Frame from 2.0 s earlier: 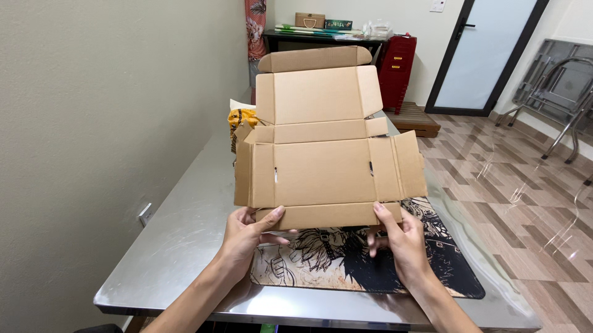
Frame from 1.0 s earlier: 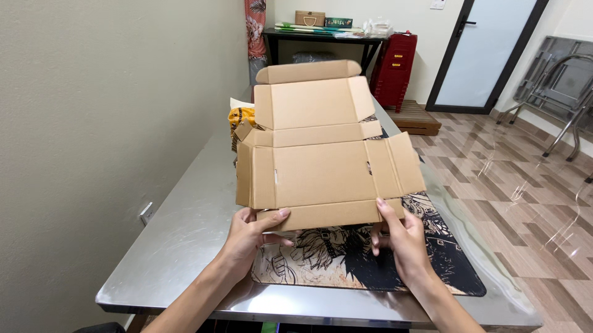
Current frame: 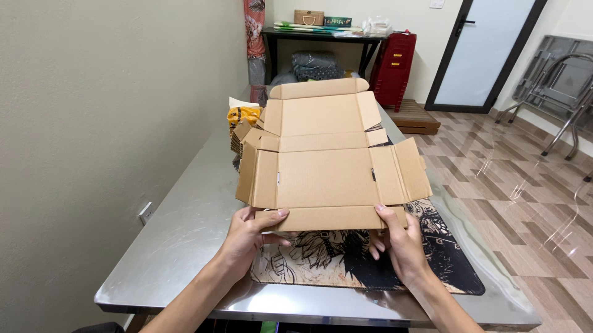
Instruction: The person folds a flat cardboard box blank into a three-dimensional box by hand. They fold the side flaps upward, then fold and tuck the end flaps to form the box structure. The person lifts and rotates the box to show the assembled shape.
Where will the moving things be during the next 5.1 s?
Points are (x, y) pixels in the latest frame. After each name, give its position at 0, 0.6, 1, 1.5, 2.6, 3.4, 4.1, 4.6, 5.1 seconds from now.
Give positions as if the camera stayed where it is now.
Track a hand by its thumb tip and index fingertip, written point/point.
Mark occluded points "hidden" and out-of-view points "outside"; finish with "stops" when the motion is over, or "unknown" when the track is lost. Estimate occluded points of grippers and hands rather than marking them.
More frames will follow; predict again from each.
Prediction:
flat brown cardboard box blank: (324, 150) (324, 153) (323, 148) (322, 151) (321, 143) (319, 143) (324, 138) (324, 143) (323, 152)
left hand: (285, 213)/(284, 212) (285, 214)/(283, 211) (284, 212)/(279, 211) (284, 212)/(280, 210) (291, 214)/(280, 219) (281, 204)/(285, 218) (283, 205)/(284, 210) (283, 208)/(279, 220) (296, 222)/(281, 197)
right hand: (377, 206)/(379, 221) (378, 206)/(379, 219) (373, 207)/(379, 225) (375, 206)/(378, 222) (367, 206)/(376, 228) (363, 208)/(367, 224) (368, 208)/(377, 225) (362, 213)/(367, 222) (368, 212)/(374, 218)

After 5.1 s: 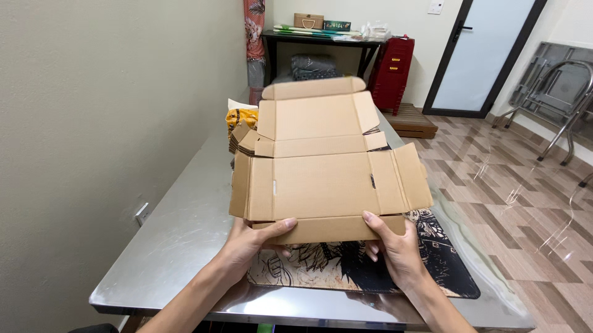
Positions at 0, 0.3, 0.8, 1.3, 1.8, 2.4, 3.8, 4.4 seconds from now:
flat brown cardboard box blank: (322, 154) (320, 150) (335, 152) (347, 147) (353, 150) (344, 150) (343, 146) (335, 142)
left hand: (293, 224)/(279, 199) (298, 227)/(299, 226) (288, 217)/(270, 215) (284, 212)/(285, 228) (292, 219)/(294, 234) (305, 244)/(302, 249) (299, 231)/(302, 232) (287, 215)/(293, 217)
right hand: (365, 215)/(371, 221) (370, 211)/(374, 221) (376, 211)/(382, 224) (368, 215)/(375, 227) (361, 221)/(366, 236) (355, 224)/(355, 223) (350, 233)/(355, 232) (347, 232)/(352, 243)

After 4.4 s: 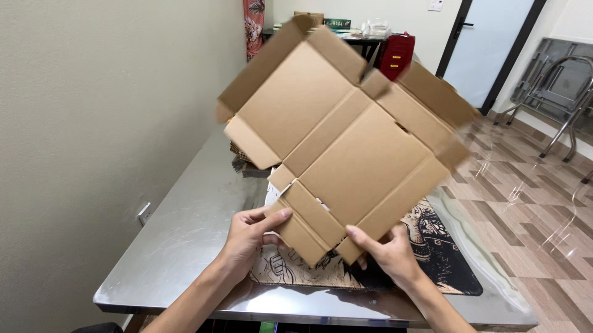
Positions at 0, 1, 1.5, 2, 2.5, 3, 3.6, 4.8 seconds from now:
flat brown cardboard box blank: (336, 140) (312, 140) (309, 142) (287, 164) (286, 175) (285, 199) (284, 200) (273, 208)
left hand: (289, 213)/(295, 216) (295, 219)/(297, 219) (297, 223)/(296, 225) (312, 248)/(309, 226) (307, 249)/(266, 232) (310, 241)/(310, 238) (308, 242)/(304, 242) (319, 241)/(312, 222)
right hand: (349, 230)/(353, 241) (364, 213)/(365, 224) (364, 213)/(365, 222) (364, 211)/(361, 211) (363, 213)/(362, 220) (346, 230)/(342, 238) (348, 233)/(347, 249) (353, 226)/(349, 241)

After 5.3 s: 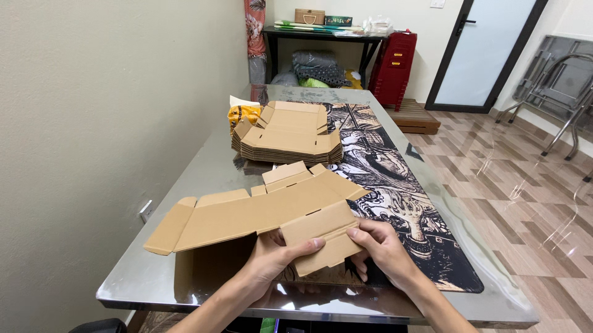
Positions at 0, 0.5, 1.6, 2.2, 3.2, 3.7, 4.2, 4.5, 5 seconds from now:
left hand: (322, 240)/(315, 222) (324, 243)/(317, 223) (324, 245)/(316, 223) (325, 248)/(315, 226) (325, 252)/(316, 228) (328, 256)/(316, 232) (326, 257)/(315, 233) (329, 255)/(314, 236) (330, 251)/(318, 225)
right hand: (348, 230)/(342, 241) (351, 232)/(349, 247) (345, 236)/(340, 244) (342, 240)/(342, 246) (338, 249)/(337, 249) (336, 252)/(338, 252) (334, 253)/(335, 248) (333, 253)/(335, 253) (350, 215)/(344, 228)

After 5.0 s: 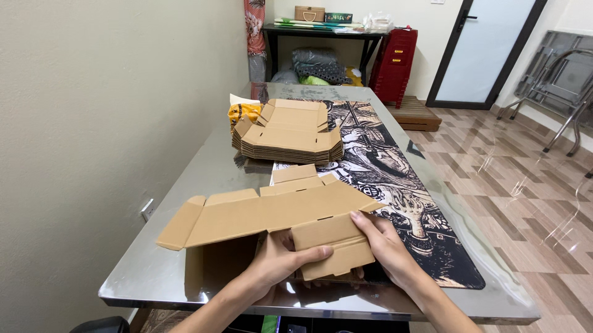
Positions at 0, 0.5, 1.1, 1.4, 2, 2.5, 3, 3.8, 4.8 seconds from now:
flat brown cardboard box blank: (284, 208) (285, 196) (284, 172) (286, 171) (290, 180) (287, 175) (289, 179) (307, 165) (306, 165)
left hand: (331, 248)/(319, 223) (301, 216)/(306, 214) (305, 219)/(305, 206) (307, 218)/(306, 207) (321, 232)/(324, 228) (318, 223)/(311, 217) (332, 241)/(319, 235) (305, 215)/(305, 222) (304, 213)/(300, 235)
right hand: (351, 212)/(345, 226) (350, 217)/(347, 235) (351, 217)/(342, 215) (349, 218)/(344, 224) (340, 230)/(341, 210) (345, 221)/(342, 219) (354, 212)/(349, 215) (370, 201)/(364, 202) (366, 203)/(360, 205)

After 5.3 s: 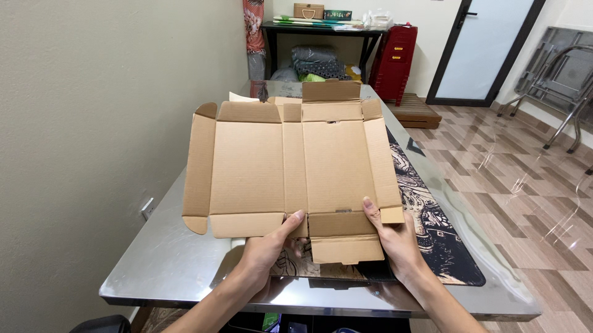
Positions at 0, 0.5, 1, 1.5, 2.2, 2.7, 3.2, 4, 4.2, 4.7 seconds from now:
flat brown cardboard box blank: (304, 165) (307, 165) (307, 165) (321, 159) (322, 162) (324, 165) (326, 159) (329, 148) (337, 146) (341, 142)
left hand: (304, 210)/(306, 233) (303, 212)/(301, 239) (301, 210)/(303, 236) (291, 204)/(294, 216) (283, 200)/(282, 204) (281, 202)/(286, 202) (287, 207)/(286, 210) (280, 206)/(276, 209) (292, 211)/(289, 205) (301, 217)/(294, 209)
right hand: (365, 201)/(358, 202) (358, 207)/(359, 196) (366, 202)/(363, 193) (381, 198)/(382, 191) (370, 202)/(374, 189) (368, 205)/(376, 194) (382, 204)/(399, 194) (380, 201)/(385, 197) (395, 193)/(397, 188) (379, 198)/(377, 206)

